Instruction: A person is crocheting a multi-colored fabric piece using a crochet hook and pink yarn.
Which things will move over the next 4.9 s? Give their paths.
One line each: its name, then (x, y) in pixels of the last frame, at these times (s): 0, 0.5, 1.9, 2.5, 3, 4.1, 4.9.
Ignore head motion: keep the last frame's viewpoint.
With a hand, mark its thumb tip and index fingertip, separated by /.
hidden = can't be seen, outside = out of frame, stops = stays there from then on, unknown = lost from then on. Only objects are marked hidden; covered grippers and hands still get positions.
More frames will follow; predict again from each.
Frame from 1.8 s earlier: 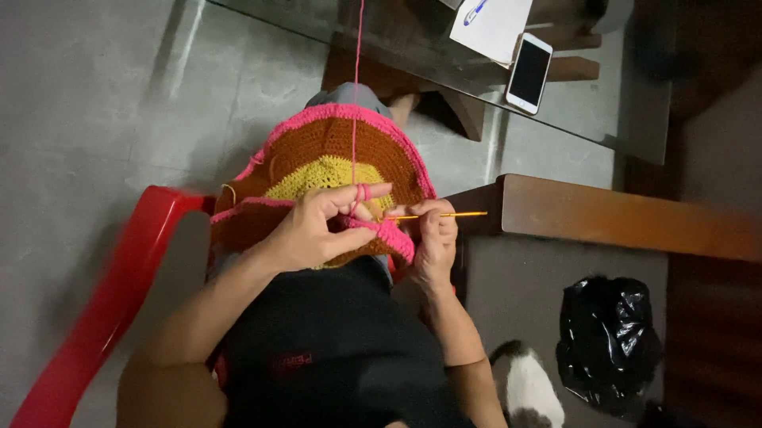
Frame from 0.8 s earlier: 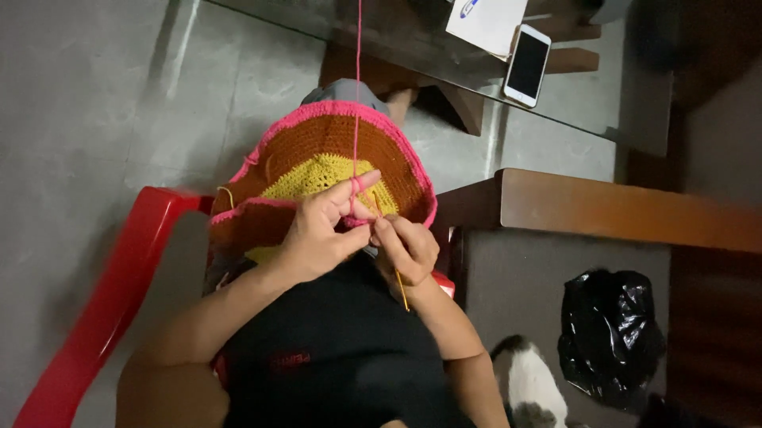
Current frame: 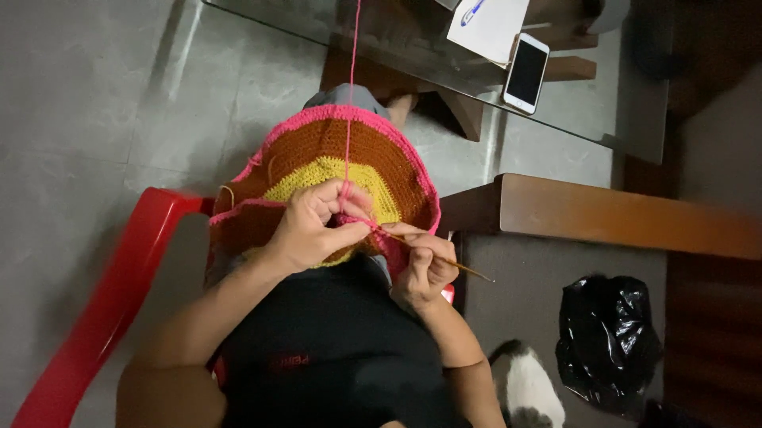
gold crochet hook: (436, 256) (417, 244) (415, 242) (435, 250) (443, 255) (442, 266) (443, 250)
left hand: (371, 227)/(374, 199) (372, 230)/(369, 188) (382, 241)/(388, 227) (381, 238)/(371, 162) (378, 242)/(385, 179) (373, 240)/(384, 188) (375, 235)/(387, 184)
right hand: (428, 250)/(410, 243) (411, 239)/(403, 234) (393, 226)/(389, 219) (424, 243)/(407, 229) (436, 250)/(415, 240) (431, 257)/(416, 252) (425, 240)/(412, 240)

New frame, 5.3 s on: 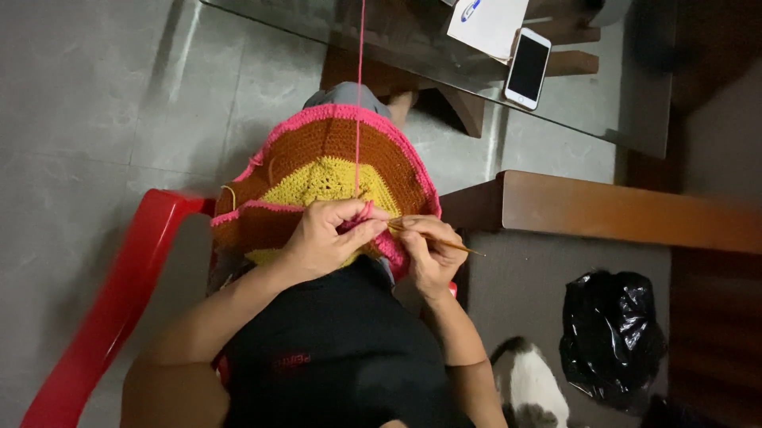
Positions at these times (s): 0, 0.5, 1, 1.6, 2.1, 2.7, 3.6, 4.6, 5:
round yellow, brown and pink crochet piece: (329, 178) (315, 180) (283, 149) (326, 171) (337, 169) stops
gold crochet hook: (433, 239) hidden hidden (439, 211) (417, 225) (418, 237) (425, 233) (440, 210) (431, 205)
pink yarn strand: (358, 113) (277, 71) (197, 73) (323, 85) (347, 82) (368, 88) (363, 98) (357, 112) (364, 113)
left hand: (384, 223)/(388, 226) (241, 136)/(244, 138) (108, 147)/(107, 144) (388, 204)/(389, 212) (362, 195)/(320, 124) (384, 218)/(359, 132) (381, 223)/(354, 139) (372, 224)/(367, 156) (376, 241)/(378, 160)
right hand: (405, 230)/(409, 228) (372, 209)/(378, 190) (359, 129)/(360, 83) (421, 207)/(412, 200) (404, 226)/(396, 210) (405, 225)/(400, 212) (408, 221)/(399, 203) (444, 202)/(426, 206) (440, 195)/(421, 204)

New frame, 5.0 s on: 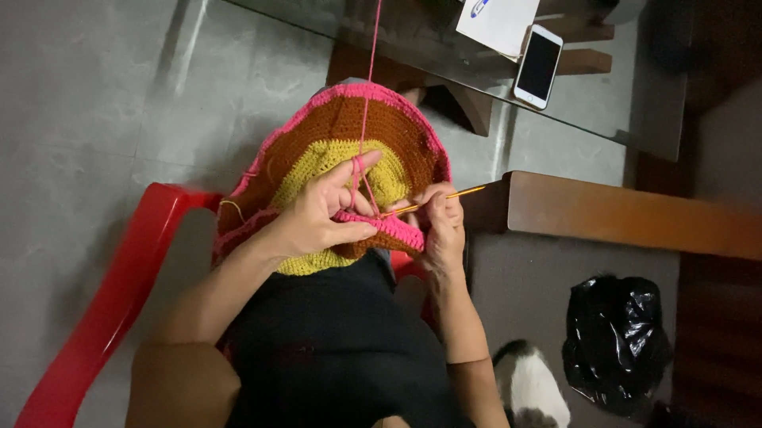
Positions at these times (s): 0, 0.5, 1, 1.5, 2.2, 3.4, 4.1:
gold crochet hook: (433, 201) (440, 215) (394, 241) (420, 232) (436, 239) (444, 240) (445, 243)
left hand: (376, 236)/(380, 153) (372, 223)/(374, 151) (372, 224)/(375, 165) (380, 225)/(381, 181) (372, 222)/(376, 184) (375, 229)/(374, 151) (375, 233)/(391, 174)
right hand: (443, 191)/(423, 199) (428, 205)/(414, 213) (378, 233)/(375, 218) (412, 228)/(398, 218) (431, 239)/(413, 221) (439, 238)/(418, 225) (445, 241)/(424, 233)

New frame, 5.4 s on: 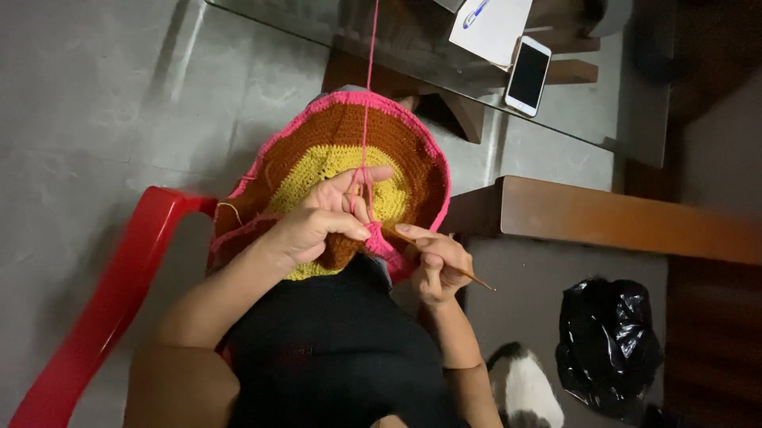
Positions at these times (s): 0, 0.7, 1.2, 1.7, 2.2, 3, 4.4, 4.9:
gold crochet hook: (443, 260) (449, 255) (451, 239) (416, 224) (420, 196) (441, 213) (433, 204) (421, 224)
pink yarn strand: (366, 107) (368, 105) (368, 108) (368, 97) (357, 87) (368, 102) (350, 102) (353, 101)
left hand: (369, 235)/(387, 169) (379, 236)/(377, 152) (377, 237)/(387, 168) (382, 216)/(359, 138) (382, 214)/(349, 126) (368, 227)/(383, 161) (366, 223)/(365, 150) (368, 220)/(368, 156)
right hand: (435, 256)/(421, 249) (445, 252)/(429, 242) (463, 239)/(439, 238) (407, 215)/(400, 206) (420, 187)/(408, 189) (449, 205)/(434, 208) (442, 199)/(422, 201) (420, 222)/(409, 222)

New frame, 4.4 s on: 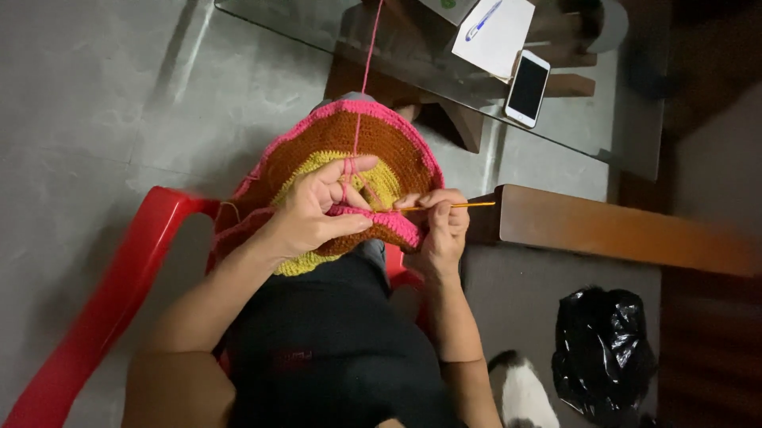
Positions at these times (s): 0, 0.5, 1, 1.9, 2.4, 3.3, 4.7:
gold crochet hook: (437, 207) (425, 226) (432, 247) (396, 235) (450, 253) (447, 230) (454, 255)
left hand: (372, 223)/(373, 153) (373, 221)/(375, 158) (373, 219)/(371, 162) (378, 226)/(370, 153) (375, 229)/(382, 187) (366, 205)/(385, 194) (379, 238)/(372, 143)
right hand: (447, 202)/(426, 204) (425, 224)/(414, 224) (422, 246)/(401, 227) (386, 232)/(380, 221) (452, 251)/(427, 248) (449, 227)/(428, 227) (454, 251)/(433, 243)

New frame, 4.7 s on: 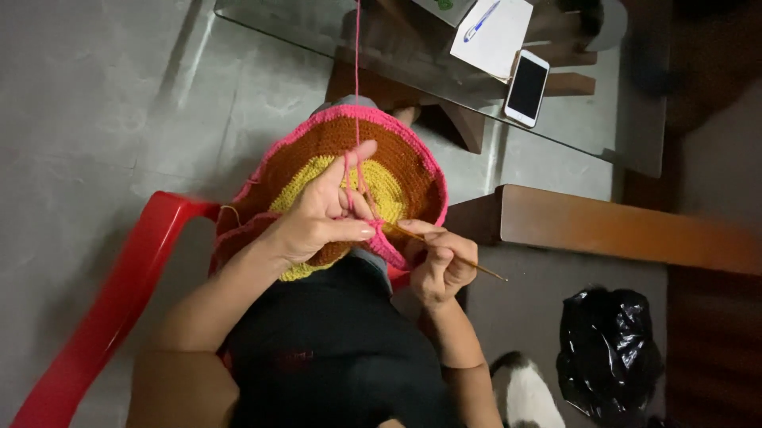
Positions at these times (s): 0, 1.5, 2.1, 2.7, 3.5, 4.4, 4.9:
gold crochet hook: (451, 254) (440, 238) (447, 232) (428, 218) (437, 213) (387, 237) (417, 256)
pink yarn strand: (357, 107) (357, 108) (361, 111) (356, 100) (354, 106) (358, 105) (341, 111)
left hand: (376, 239)/(369, 144) (384, 232)/(369, 145) (373, 230)/(385, 159) (389, 226)/(364, 131) (370, 230)/(367, 149) (371, 225)/(370, 156) (363, 217)/(369, 181)
right hand: (451, 251)/(431, 243) (435, 227)/(421, 224) (451, 226)/(433, 227) (429, 213)/(415, 210) (444, 206)/(424, 209) (374, 224)/(372, 223) (426, 272)/(405, 263)

